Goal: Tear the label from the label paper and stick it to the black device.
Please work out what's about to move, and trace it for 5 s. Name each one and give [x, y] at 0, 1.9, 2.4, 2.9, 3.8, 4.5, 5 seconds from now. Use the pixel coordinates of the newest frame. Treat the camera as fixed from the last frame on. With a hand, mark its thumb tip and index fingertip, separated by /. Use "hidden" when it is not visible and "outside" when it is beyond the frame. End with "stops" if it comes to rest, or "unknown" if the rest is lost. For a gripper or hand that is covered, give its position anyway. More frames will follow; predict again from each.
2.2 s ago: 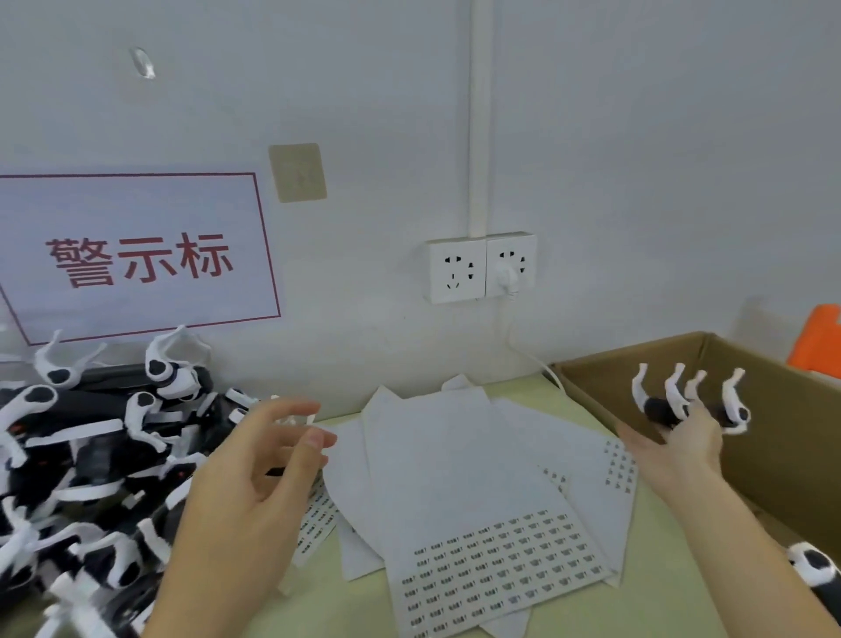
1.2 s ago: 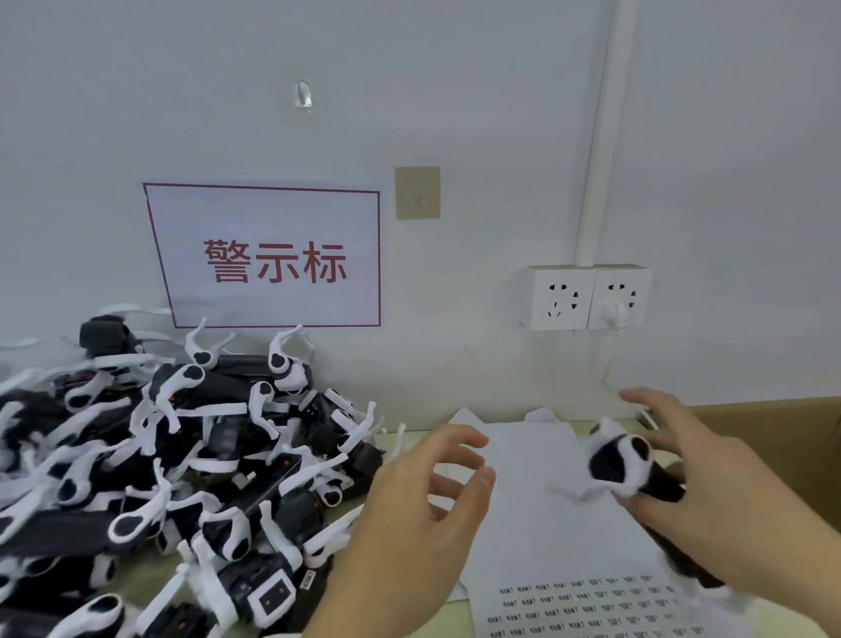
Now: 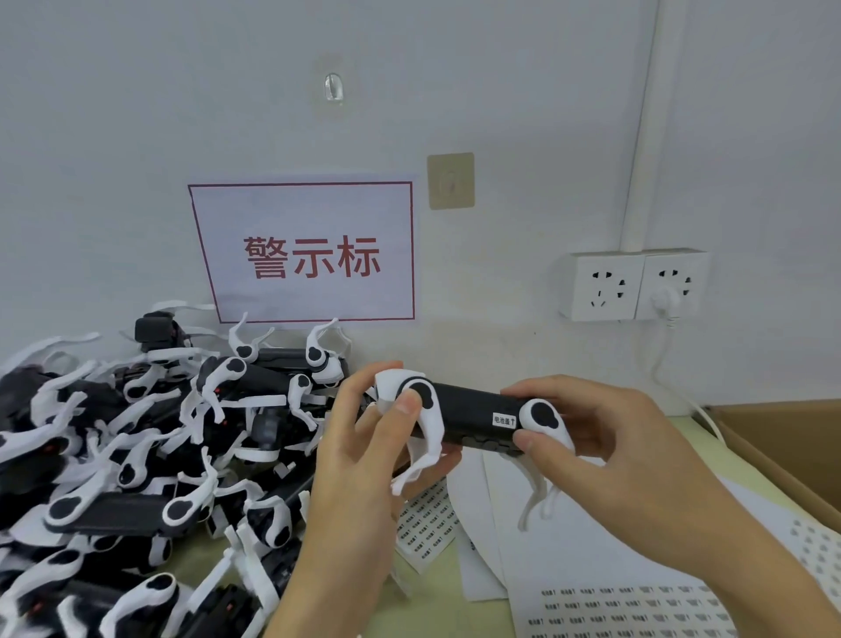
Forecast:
black device with white legs: hidden hidden [512, 506] [516, 461] [422, 402] [507, 537] [495, 594]

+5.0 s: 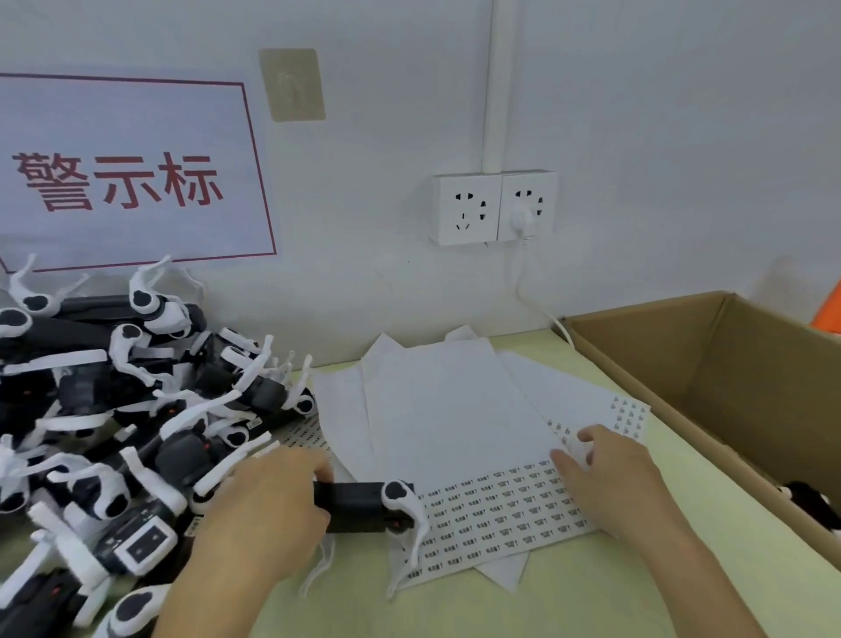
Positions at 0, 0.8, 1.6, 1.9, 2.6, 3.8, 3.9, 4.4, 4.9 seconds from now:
black device with white legs: [352, 506] [372, 492] [372, 492] [372, 492] [372, 492] [372, 492] [372, 492] [350, 505] [382, 478]
white label sheet: [453, 454] [451, 438] [441, 440] [448, 442] [442, 437] [414, 444] stops
small white label: hidden hidden hidden hidden hidden hidden hidden [407, 394] [407, 470]
left hand: [322, 497]/[338, 478] [543, 413]/[534, 408] [530, 435]/[538, 439] [533, 430]/[535, 447] [516, 440]/[526, 449] [346, 395]/[350, 392] [366, 386]/[370, 388] [362, 459]/[379, 410] [407, 486]/[396, 471]
right hand: [550, 451]/[574, 439] [550, 438]/[532, 441] [533, 448]/[512, 460] [534, 446]/[521, 462] [542, 451]/[529, 458] [356, 374]/[331, 396] [366, 367]/[351, 394] [409, 388]/[400, 400] [408, 471]/[405, 480]

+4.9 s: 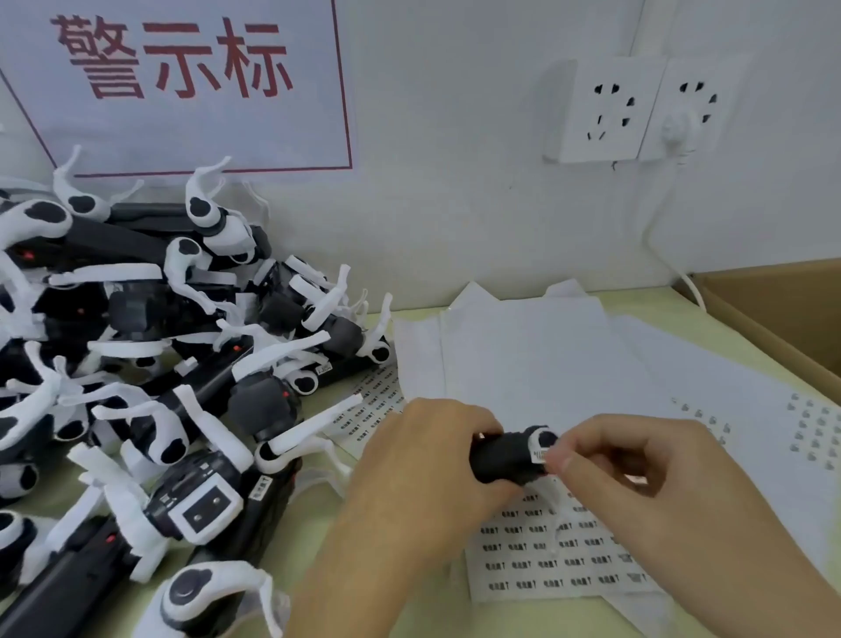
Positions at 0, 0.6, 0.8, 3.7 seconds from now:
small white label: [540, 455] [535, 422] [520, 443] hidden
left hand: [522, 469]/[504, 448] [534, 465]/[511, 414] [534, 466]/[512, 420] [527, 461]/[504, 431]
right hand: [541, 457]/[537, 469] [523, 408]/[523, 421] [510, 427]/[526, 455] unknown

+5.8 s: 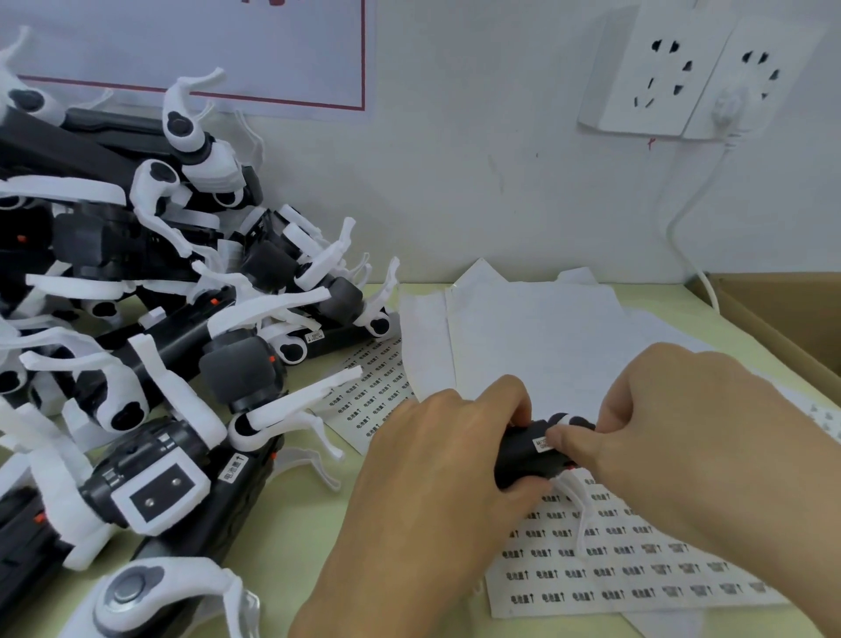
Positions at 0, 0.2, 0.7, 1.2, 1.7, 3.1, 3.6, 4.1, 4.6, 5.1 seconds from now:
black device with white legs: [519, 454] [522, 452] [524, 458] [516, 449] [516, 446] hidden [577, 294] [567, 297] [574, 294] [575, 277]
small white label: hidden [547, 443] [544, 438] [545, 432] [547, 431] hidden hidden [626, 296] [646, 308] [651, 292]
left hand: [558, 462]/[525, 410] [566, 463]/[529, 404] [567, 480]/[577, 414] [550, 464]/[555, 390] [558, 475]/[536, 414] unknown

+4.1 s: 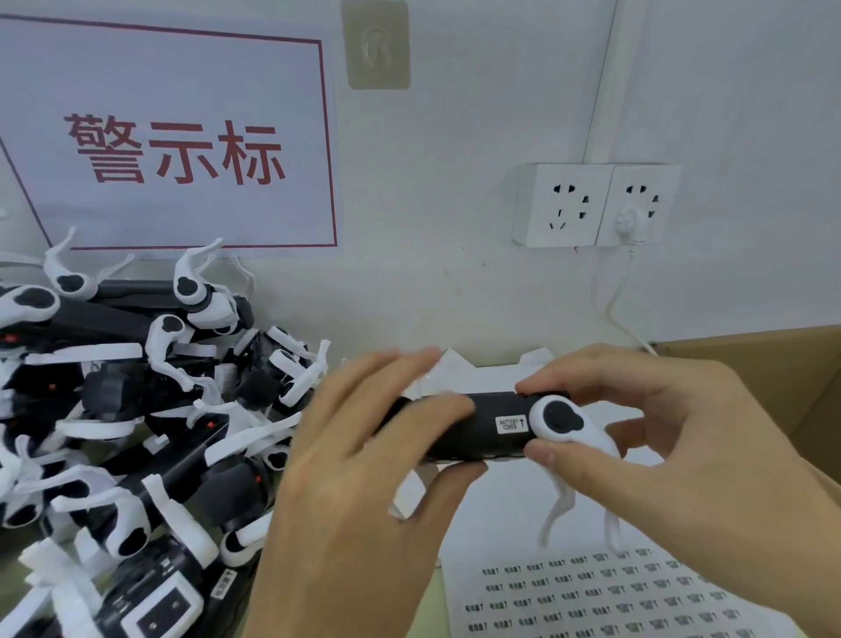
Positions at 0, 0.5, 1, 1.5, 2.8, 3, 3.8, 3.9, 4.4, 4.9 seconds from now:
black device with white legs: hidden hidden hidden hidden hidden hidden [323, 367] [329, 361] [447, 401] [431, 371]
small white label: [511, 424] [528, 430] [526, 421] [519, 417] hidden hidden hidden hidden hidden hidden
left hand: [486, 450]/[473, 393] [477, 463]/[440, 398] [442, 427]/[424, 373] [433, 364]/[432, 397] unknown
right hand: [536, 459]/[516, 405] [538, 450]/[531, 396] [529, 445]/[531, 384] [520, 447]/[530, 377] unknown

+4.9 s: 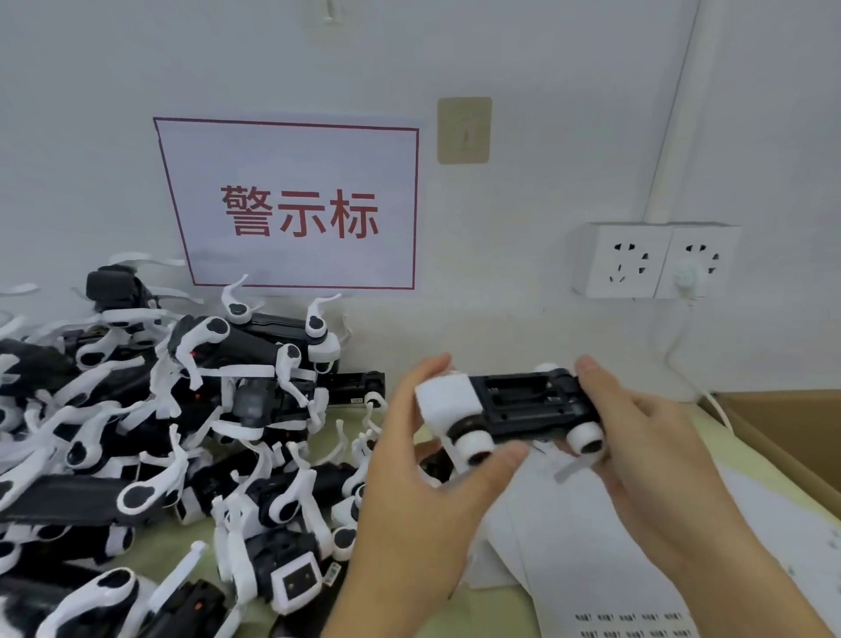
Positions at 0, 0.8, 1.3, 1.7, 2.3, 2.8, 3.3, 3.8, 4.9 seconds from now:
black device with white legs: [515, 410] [472, 432] [535, 459] [656, 530] [569, 510] [586, 520] stops
white label sheet: [605, 559] [605, 559] [605, 559] [605, 559] [637, 577] [628, 542] [627, 542] [629, 540] [669, 564]
left hand: [540, 450]/[473, 367] [437, 398]/[445, 398] [513, 436]/[484, 425] [644, 534]/[587, 495] [529, 509]/[517, 449] [736, 527]/[731, 536] [714, 528]/[718, 552] [710, 518]/[700, 544] [629, 506]/[633, 532]
right hand: [577, 356]/[534, 399] [508, 421]/[495, 385] [620, 415]/[583, 414] [739, 569]/[765, 570] [742, 592]/[710, 558] [731, 565]/[694, 517] [732, 566]/[715, 520] [735, 565]/[720, 525] [659, 518]/[620, 495]

